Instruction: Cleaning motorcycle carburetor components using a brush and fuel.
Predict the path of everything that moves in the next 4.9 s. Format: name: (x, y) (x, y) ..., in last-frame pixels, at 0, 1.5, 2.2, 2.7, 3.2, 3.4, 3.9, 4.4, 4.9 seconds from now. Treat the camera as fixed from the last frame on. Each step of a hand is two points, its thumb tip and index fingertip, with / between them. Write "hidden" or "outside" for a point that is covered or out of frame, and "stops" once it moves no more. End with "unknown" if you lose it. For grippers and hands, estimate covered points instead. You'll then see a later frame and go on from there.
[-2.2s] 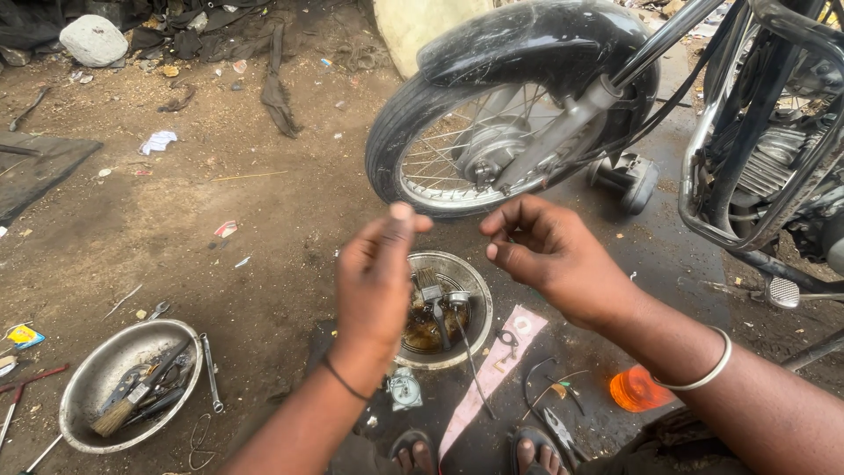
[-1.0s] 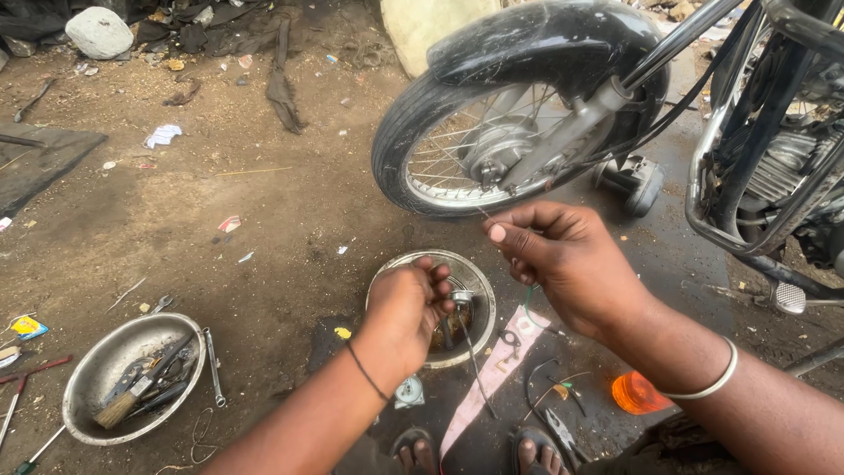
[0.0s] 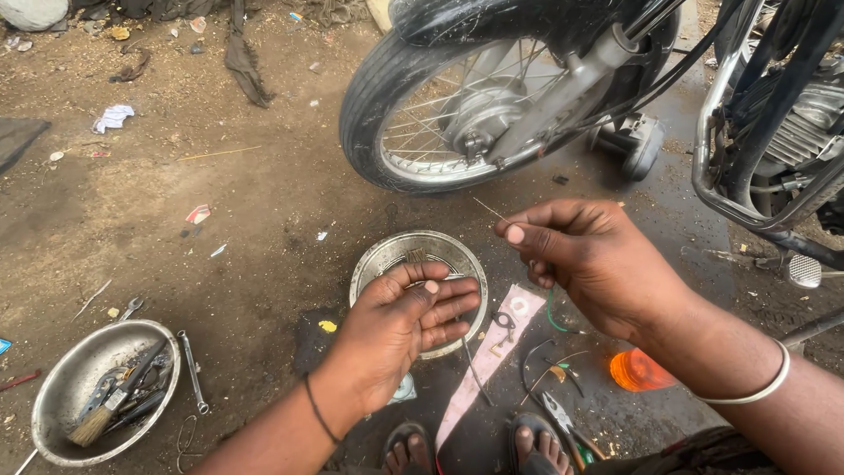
thin wire strand: (491, 210) (446, 256) (447, 251) (448, 249) (450, 246) (450, 247) (451, 245) (440, 229) (453, 228)
green wire insulation sleeve: (551, 311) hidden hidden hidden hidden hidden hidden hidden (478, 306)
small brass jet: hidden (400, 230) (410, 231) (412, 229) (420, 229) (421, 228) (437, 235) hidden hidden
left hand: (433, 288)/(447, 273) (391, 244)/(411, 223) (400, 241)/(420, 222) (401, 241)/(421, 223) (411, 240)/(430, 223) (412, 238)/(431, 222) (427, 241)/(449, 232) (441, 246)/(456, 228) (440, 248)/(447, 226)
right hand: (516, 234)/(505, 234) (483, 287)/(490, 282) (480, 283)/(488, 280) (478, 279)/(487, 278) (479, 277)/(487, 274) (477, 276)/(485, 273) (476, 272)/(483, 267) (467, 264)/(473, 237) (458, 256)/(457, 230)

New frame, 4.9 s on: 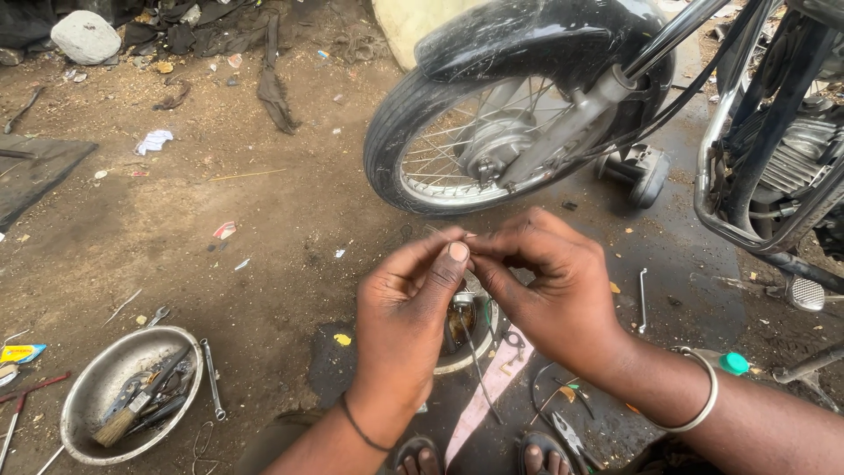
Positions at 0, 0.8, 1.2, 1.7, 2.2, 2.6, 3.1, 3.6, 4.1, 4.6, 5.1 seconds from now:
thin wire strand: (468, 239) (463, 269) (460, 284) (455, 273) (460, 264) (464, 280) (460, 284) (461, 286) (461, 286) (453, 286) (453, 279)
green wire insulation sleeve: (491, 311) (497, 299) (501, 293) (502, 291) (504, 289) (506, 288) (502, 294) (499, 297) stops
small brass jet: hidden (466, 271) (468, 285) (464, 281) (468, 268) hidden hidden hidden (475, 290) stops
left hand: (457, 256)/(463, 237) (455, 255)/(450, 256) (457, 261)/(453, 265) (445, 260)/(443, 260) (447, 259)/(444, 260) (458, 268)/(452, 266) (459, 268)/(451, 270) (456, 266)/(448, 269) (452, 262)/(444, 264) (449, 261)/(441, 261) (441, 257)/(433, 259)
right hand: (473, 264)/(472, 241) (468, 284)/(470, 272) (462, 303)/(468, 289) (471, 292)/(454, 282) (473, 282)/(471, 262) (477, 297)/(475, 281) (469, 304)/(474, 286) (466, 305)/(471, 288) (471, 302)/(471, 291) (466, 298)/(467, 292) (461, 305)/(477, 289)

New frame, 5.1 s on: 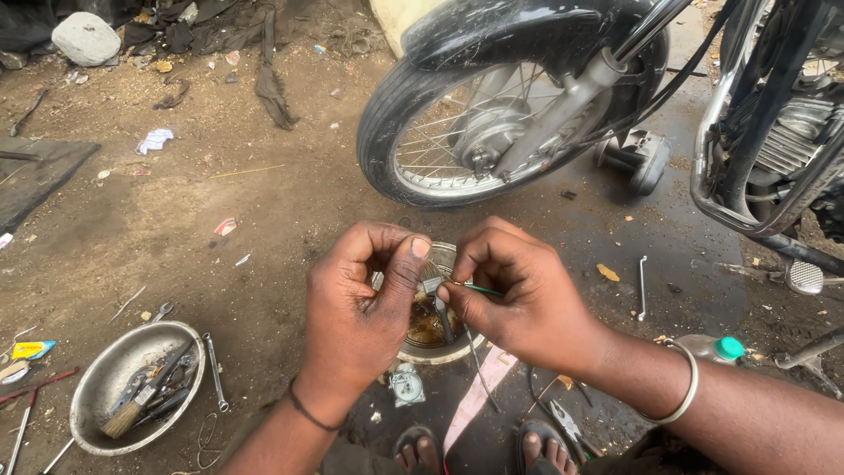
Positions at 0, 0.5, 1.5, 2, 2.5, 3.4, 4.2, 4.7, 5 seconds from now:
thin wire strand: (439, 270) (438, 274) (434, 271) (431, 274) (426, 273) (448, 275) (463, 272) (474, 289) (493, 248)
green wire insulation sleeve: (485, 290) (485, 289) (481, 289) (478, 289) (482, 289) (488, 289) (497, 296) (503, 300) (525, 285)
left hand: (425, 248)/(419, 250) (426, 252)/(419, 254) (420, 255)/(415, 259) (419, 256)/(416, 258) (416, 253)/(410, 254) (431, 256)/(425, 257) (485, 314)/(473, 271) (456, 284)/(453, 281) (422, 265)/(427, 263)
right hand: (449, 296)/(463, 280) (441, 300)/(462, 290) (449, 283)/(450, 277) (444, 288)/(438, 276) (441, 301)/(445, 289) (447, 301)/(480, 291) (464, 286)/(476, 270) (464, 306)/(458, 270) (475, 285)/(471, 246)

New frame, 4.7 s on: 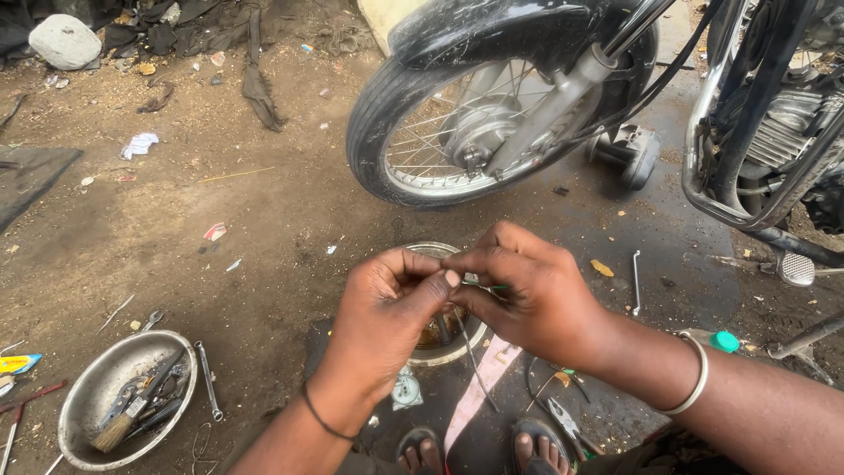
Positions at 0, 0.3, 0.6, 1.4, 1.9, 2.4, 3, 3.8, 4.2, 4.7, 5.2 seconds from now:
thin wire strand: (468, 282) (486, 240) (507, 193) (471, 207) (502, 241) hidden hidden hidden hidden hidden hidden
green wire insulation sleeve: (498, 290) (520, 275) hidden hidden hidden (526, 256) stops
long brass jet tube: hidden hidden hidden hidden hidden (494, 352) (494, 352) (494, 352) (488, 351) (480, 350) (471, 349)
left hand: (450, 278)/(447, 274) (415, 259)/(420, 256) (351, 245)/(368, 240) (310, 274)/(329, 291) (409, 309)/(419, 301) (435, 438)/(444, 434) (512, 372)/(487, 372) (500, 362)/(495, 378) (493, 375)/(491, 387) (466, 375)/(475, 380) (458, 337)/(477, 331)
right hand: (458, 299)/(452, 263) (469, 277)/(464, 239) (521, 216)/(525, 189) (497, 239)/(498, 211) (525, 260)/(520, 237) (548, 350)/(546, 340) (553, 355)/(561, 341) (500, 353)/(496, 345) (498, 354)/(492, 348) (497, 364)/(485, 359) (485, 329)/(485, 318)

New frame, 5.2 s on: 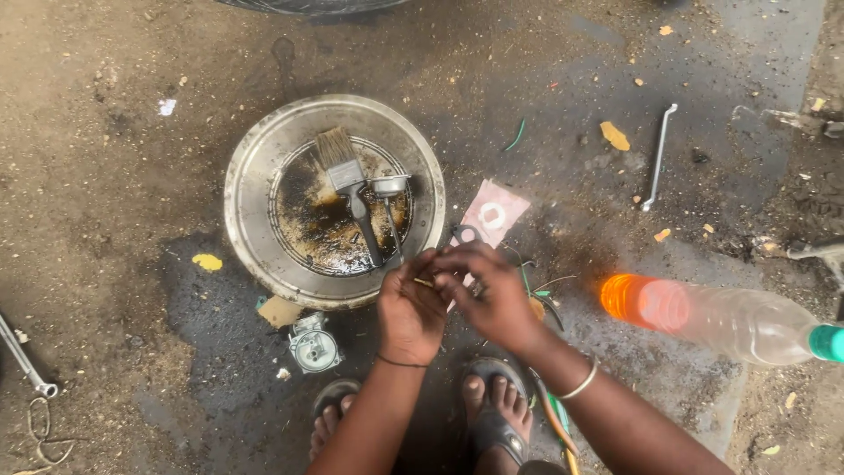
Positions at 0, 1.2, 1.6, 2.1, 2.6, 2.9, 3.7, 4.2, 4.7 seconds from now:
plastic fuel bottle with green cap: (720, 321) (675, 233) (539, 165) (511, 184) (574, 213) (575, 244) (584, 254) (605, 254) (619, 233)
long brass jet tube: (423, 282) (357, 234) (352, 222) (353, 217) (353, 213) (354, 210) (371, 208) (381, 208) hidden
slim brass pilot jet: hidden (369, 223) (361, 211) (358, 214) (354, 217) (352, 219) hidden hidden hidden
left hand: (404, 264)/(433, 255) (345, 224)/(366, 200) (339, 204)/(360, 192) (337, 183)/(349, 208) (345, 181)/(370, 190) (346, 188)/(351, 171) (369, 188)/(378, 177) (372, 187)/(388, 194) (377, 192)/(394, 181)
right hand: (446, 272)/(447, 256) (687, 241)/(645, 237) (445, 218)/(474, 171) (426, 242)/(433, 208) (428, 255)/(478, 183) (434, 267)/(468, 196) (434, 307)/(495, 218) (476, 287)/(486, 261) (498, 270)/(530, 225)

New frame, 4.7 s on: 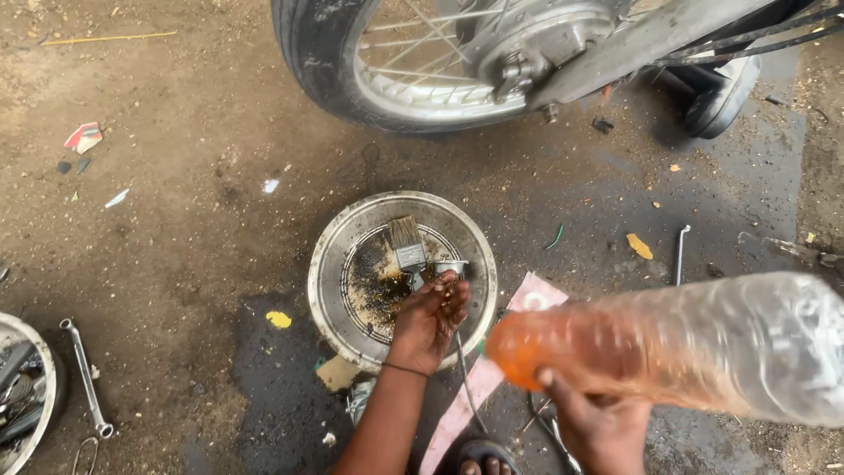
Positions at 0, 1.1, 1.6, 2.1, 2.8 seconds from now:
plastic fuel bottle with green cap: (673, 347) (669, 354) (673, 353) (689, 352) (687, 372)
long brass jet tube: hidden hidden (438, 304) (446, 306) (457, 308)
left hand: (438, 283)/(454, 276) (420, 277)/(439, 296) (438, 288)/(461, 276) (446, 289)/(458, 278) (446, 290)/(451, 298)
right hand: (555, 369)/(584, 330) (551, 384)/(609, 324) (556, 388)/(619, 325) (574, 362)/(623, 322) (553, 384)/(626, 333)

